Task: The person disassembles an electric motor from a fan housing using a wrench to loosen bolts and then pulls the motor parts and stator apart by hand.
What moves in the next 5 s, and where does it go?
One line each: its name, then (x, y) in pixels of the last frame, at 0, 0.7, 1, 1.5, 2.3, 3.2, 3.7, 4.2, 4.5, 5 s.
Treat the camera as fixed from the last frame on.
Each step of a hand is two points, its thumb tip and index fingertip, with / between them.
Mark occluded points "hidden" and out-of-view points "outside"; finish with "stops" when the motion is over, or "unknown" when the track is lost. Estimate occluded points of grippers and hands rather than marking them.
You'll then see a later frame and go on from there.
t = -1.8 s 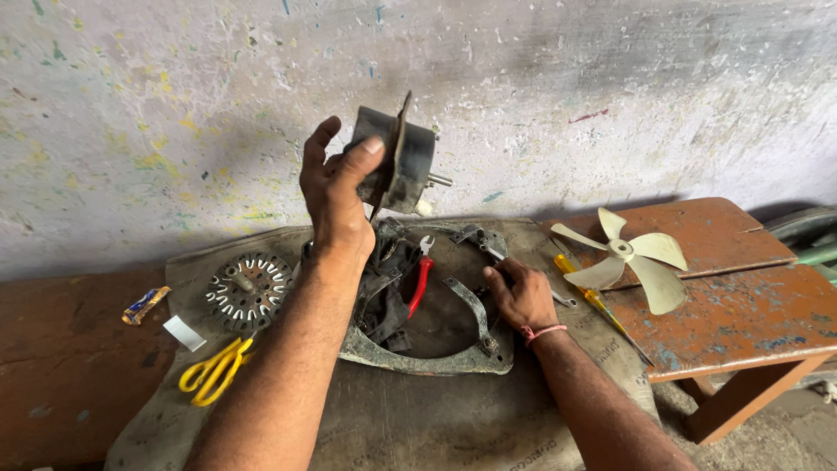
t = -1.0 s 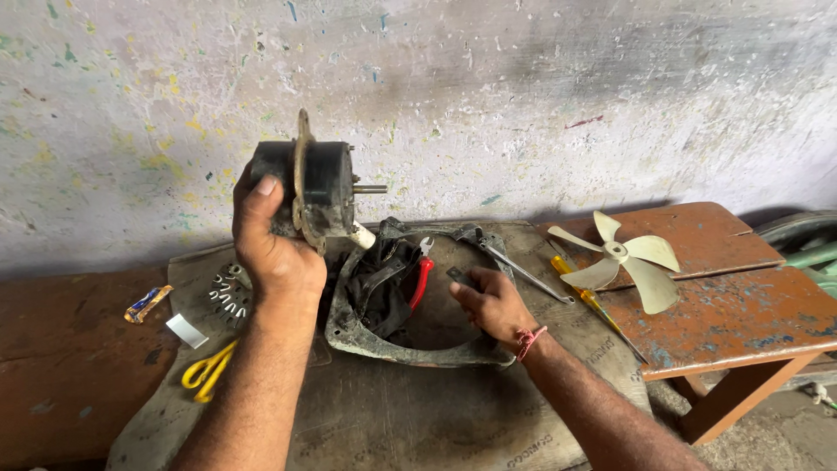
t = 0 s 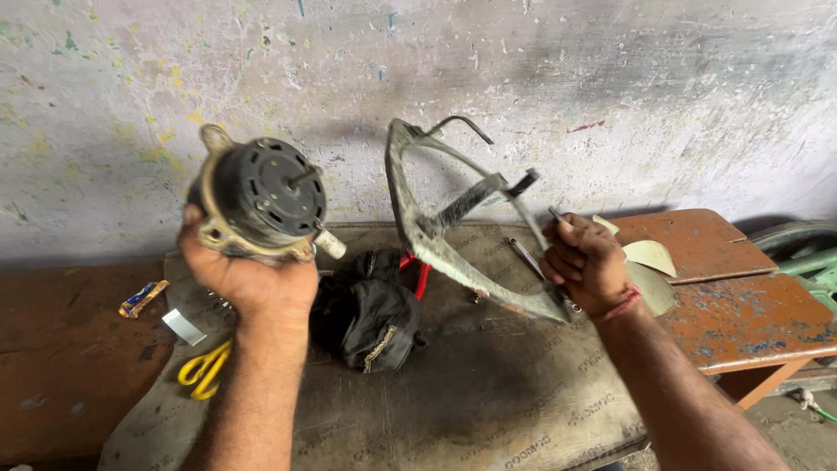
black electric motor: (260, 196) (370, 240) (427, 256) (451, 283) (451, 294) (444, 300) (450, 293) (451, 289) (450, 283) (433, 277)
grey metal fan frame: (473, 220) (667, 273) stops
left hand: (189, 211)/(227, 159) (342, 229)/(358, 217) (421, 254)/(396, 223) (464, 287)/(426, 254) (452, 308)/(426, 265) (457, 334)/(419, 295) (419, 314)/(420, 267) (455, 286)/(435, 270) (461, 276)/(445, 261) (428, 264)/(429, 249)
right hand: (566, 222)/(558, 237) (733, 266)/(726, 270) (730, 272)/(733, 285) (534, 322)/(534, 301) (472, 342)/(480, 309) (482, 347)/(482, 303) (484, 345)/(478, 321) (491, 328)/(486, 312) (494, 319)/(494, 307) (514, 281)/(514, 273)

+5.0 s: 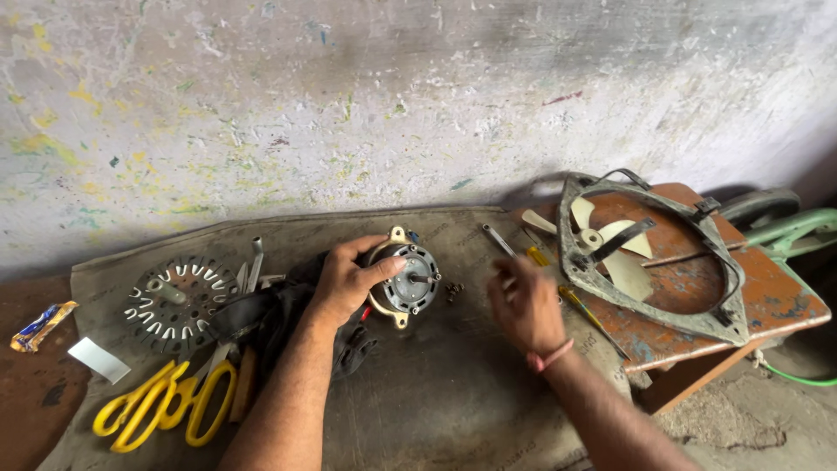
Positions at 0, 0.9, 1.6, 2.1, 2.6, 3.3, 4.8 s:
silver ring wrench: (505, 246) (465, 241) (463, 256) (465, 256) (480, 189) (471, 244) (508, 264)
left hand: (398, 264)/(398, 244) (397, 250)/(400, 239) (401, 255)/(402, 236) (402, 258)/(404, 239) (403, 269)/(410, 240) (392, 236)/(402, 240) (392, 236)/(399, 238)
right hand: (495, 276)/(494, 267) (456, 238)/(450, 229) (434, 248)/(437, 254) (434, 256)/(445, 265) (445, 243)/(441, 242) (453, 213)/(465, 219) (411, 244)/(424, 239)

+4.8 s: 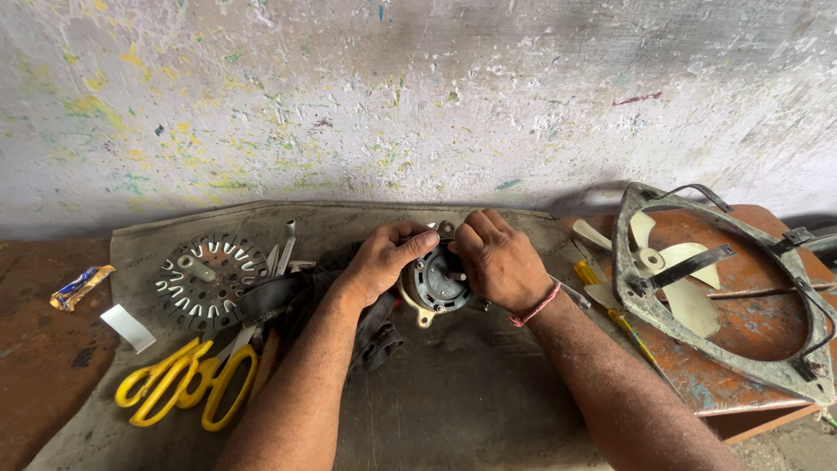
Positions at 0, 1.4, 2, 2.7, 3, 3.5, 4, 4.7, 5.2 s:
right hand: (452, 247)/(466, 244) (452, 250)/(467, 232) (448, 250)/(466, 235) (450, 249)/(464, 243) (458, 258)/(452, 234) (458, 255)/(451, 242) (452, 253)/(453, 241) (459, 252)/(452, 239) (452, 250)/(461, 243)

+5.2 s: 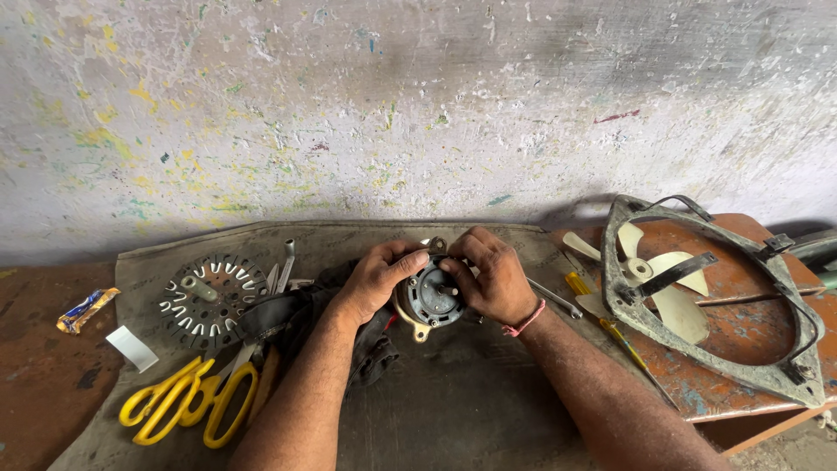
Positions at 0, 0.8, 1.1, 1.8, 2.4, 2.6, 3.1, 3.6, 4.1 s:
black electric motor: (430, 292) (430, 293) (431, 293) (437, 292) (441, 301) stops
small metal nut: hidden hidden (439, 259) (480, 252) hidden hidden hidden hidden hidden
left hand: (421, 257)/(429, 252) (422, 258)/(429, 253) (421, 258)/(428, 254) (428, 262)/(435, 256) (439, 275)/(443, 256) (437, 273)/(439, 255) (410, 240)/(425, 244) (404, 269)/(418, 249) (424, 266)/(424, 256)
right hand: (444, 265)/(452, 258) (445, 267)/(446, 252) (455, 271)/(449, 258) (484, 264)/(482, 260) (464, 280)/(455, 251) (469, 281)/(460, 250) (478, 286)/(463, 254) stops

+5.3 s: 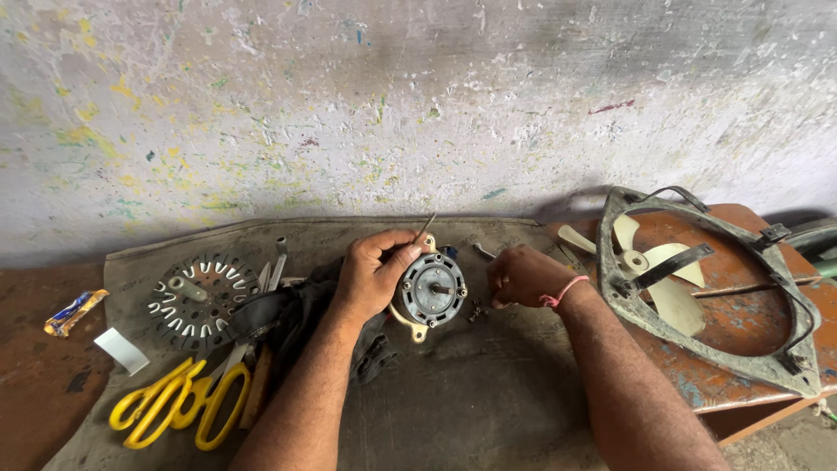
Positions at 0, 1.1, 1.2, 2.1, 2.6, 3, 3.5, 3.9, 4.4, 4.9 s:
silver ring wrench: (487, 254) (487, 254) (487, 254) (487, 254) (487, 254) (487, 254) (487, 254) (487, 254) (520, 270) (507, 259)
long thin bolt: (422, 232) (445, 246) (446, 247) (452, 252) (451, 252) (451, 252) (455, 245) (488, 282) (480, 293) (480, 293)
left hand: (419, 248)/(425, 240) (438, 262)/(440, 252) (438, 261)/(440, 252) (442, 262)/(445, 255) (441, 262)/(444, 254) (441, 263)/(443, 254) (438, 262)/(440, 244) (416, 248)/(403, 228) (414, 245)/(406, 258) (414, 247)/(403, 255)
right hand: (496, 304)/(496, 296) (478, 251)/(482, 240) (478, 249)/(482, 238) (481, 229)/(479, 229) (478, 233)/(473, 233) (479, 237)/(469, 236) (492, 229)/(483, 227) (504, 263)/(491, 265) (501, 265)/(506, 263) (464, 246)/(465, 227)

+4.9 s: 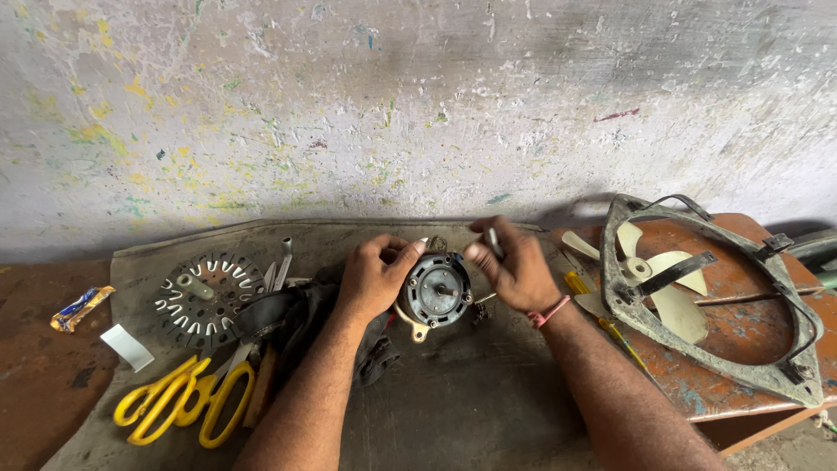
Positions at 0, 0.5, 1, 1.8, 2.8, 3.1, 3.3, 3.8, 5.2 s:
silver ring wrench: (513, 262) (507, 271) (511, 270) (514, 257) (499, 275) (509, 242) (508, 235) (483, 198) (503, 274)
left hand: (419, 248)/(407, 255) (438, 280)/(396, 236) (434, 283)/(396, 223) (433, 273)/(422, 253) (435, 275)/(427, 258) (441, 282)/(426, 252) (438, 283)/(431, 264) (441, 288)/(432, 258) (442, 284)/(429, 250)
right hand: (469, 247)/(470, 229) (451, 255)/(467, 266) (457, 263)/(464, 270) (480, 246)/(475, 242) (460, 277)/(468, 277) (473, 264)/(471, 252) (471, 262)/(461, 249) (476, 239)/(454, 249) (492, 271)/(484, 262)

